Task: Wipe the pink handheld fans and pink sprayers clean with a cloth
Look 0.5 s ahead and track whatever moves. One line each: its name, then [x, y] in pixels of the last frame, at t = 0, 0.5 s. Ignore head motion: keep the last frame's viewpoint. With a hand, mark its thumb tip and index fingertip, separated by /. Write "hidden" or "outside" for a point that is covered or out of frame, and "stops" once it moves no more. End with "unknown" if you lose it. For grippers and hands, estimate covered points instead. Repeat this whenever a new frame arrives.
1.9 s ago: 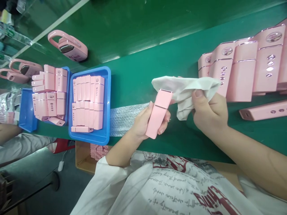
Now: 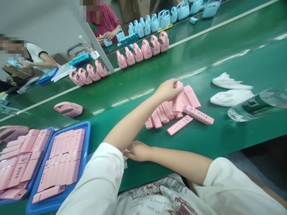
white wiping cloth: [125, 159] [131, 153]
left hand: [179, 90]/[177, 87] [162, 89]/[155, 90]
right hand: [120, 155]/[122, 155] [122, 150]/[129, 155]

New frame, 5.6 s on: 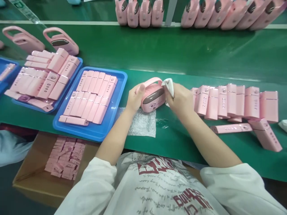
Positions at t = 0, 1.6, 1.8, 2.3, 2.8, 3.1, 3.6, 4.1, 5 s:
white wiping cloth: [169, 90] hidden [173, 90] [173, 90] [167, 86] [169, 86] [180, 85] [158, 93] [175, 93]
rounded pink device with handle: [153, 97] [154, 94] [155, 95] [153, 92] [150, 92] [153, 101] [153, 97] [147, 95] [153, 102]
left hand: [144, 83]/[151, 84] [147, 89]/[155, 94] [145, 90]/[151, 99] [138, 80]/[149, 92] [136, 80]/[149, 85] [140, 83]/[147, 99] [139, 85]/[151, 79] [139, 93]/[149, 88] unknown

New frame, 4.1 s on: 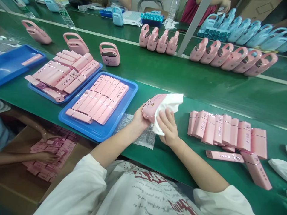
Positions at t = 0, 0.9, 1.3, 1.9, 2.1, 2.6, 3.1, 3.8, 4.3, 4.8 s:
white wiping cloth: [167, 109] [182, 112] [176, 107] [227, 144] [215, 145] [212, 132] [210, 122] [195, 92] [198, 132] [188, 128]
rounded pink device with handle: [155, 107] [161, 115] [166, 121] [158, 109] [164, 103] [181, 67] [185, 74] stops
rounded pink device with handle: [110, 55] [110, 55] [110, 55] [110, 55] [110, 55] [110, 55] [110, 55] [145, 73] [157, 121] [159, 122]
slim pink rectangular sprayer: [201, 124] [201, 124] [201, 124] [201, 124] [201, 124] [197, 122] [192, 101] [195, 84] stops
right hand: [159, 129]/[158, 118] [187, 108]/[172, 106] [183, 117]/[167, 108] [218, 122]/[214, 116] [202, 128]/[211, 125] [190, 126]/[198, 123] [194, 103]/[196, 98] [200, 87]/[197, 90] [204, 128]/[204, 126] [191, 127]/[187, 124]

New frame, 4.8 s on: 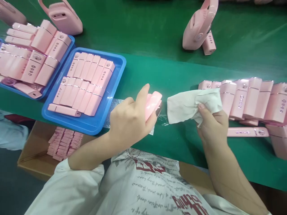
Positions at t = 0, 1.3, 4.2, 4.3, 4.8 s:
white wiping cloth: [194, 106] [147, 100] [207, 136] [209, 127] [182, 63]
rounded pink device with handle: [152, 105] [137, 110] [164, 16] [166, 20] [169, 26]
rounded pink device with handle: [63, 17] [63, 17] [63, 17] [63, 17] outside
slim pink rectangular sprayer: [227, 97] [227, 97] [229, 97] [225, 86] [181, 16]
left hand: [154, 109]/[148, 91] [130, 102]/[138, 82] [172, 9]/[166, 11] [173, 17]/[166, 13] outside
right hand: [198, 105]/[193, 100] [141, 118]/[130, 99] [221, 111]/[225, 102] [224, 100]/[223, 93] [182, 37]/[181, 40]

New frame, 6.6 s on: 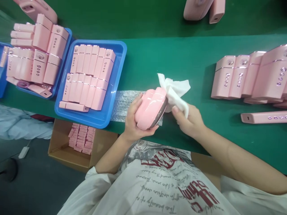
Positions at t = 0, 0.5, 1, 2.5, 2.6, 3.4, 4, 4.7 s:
white wiping cloth: [175, 93] [154, 114] [173, 100] [190, 121] [192, 118] [189, 118] [189, 112] [192, 90]
rounded pink device with handle: [151, 109] [146, 102] [154, 111] [168, 109] [169, 101] [175, 106] [175, 100] [173, 99]
left hand: [159, 128]/[144, 99] [151, 122]/[138, 97] [148, 129]/[150, 104] [155, 120]/[154, 91] [157, 107]/[156, 86] [161, 113]/[163, 91] [158, 115]/[162, 99] [167, 111]/[165, 71]
right hand: [172, 108]/[162, 104] [153, 129]/[141, 121] [173, 125]/[170, 114] [170, 133]/[171, 112] [180, 125]/[182, 102] [172, 132]/[175, 125] [174, 123]/[176, 112] [177, 116]/[176, 77]

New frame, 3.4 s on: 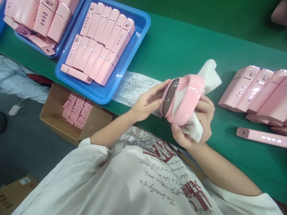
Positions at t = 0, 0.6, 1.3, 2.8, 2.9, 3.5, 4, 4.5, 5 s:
white wiping cloth: [194, 113] [196, 108] [208, 85] hidden [191, 81] [194, 82] [196, 78] [196, 83] [194, 81]
rounded pink device with handle: [182, 100] [184, 93] [186, 92] [182, 92] [183, 98] [184, 98] [184, 96] [185, 102] [191, 101]
left hand: [166, 102]/[176, 80] [162, 104]/[173, 88] [173, 102]/[186, 59] [168, 102]/[180, 81] [169, 106]/[181, 80] [173, 112]/[186, 72] [175, 108]/[174, 90] [170, 115]/[178, 81] [172, 106]/[188, 93]
right hand: [172, 123]/[177, 117] [176, 116]/[183, 104] [182, 109]/[197, 67] unknown

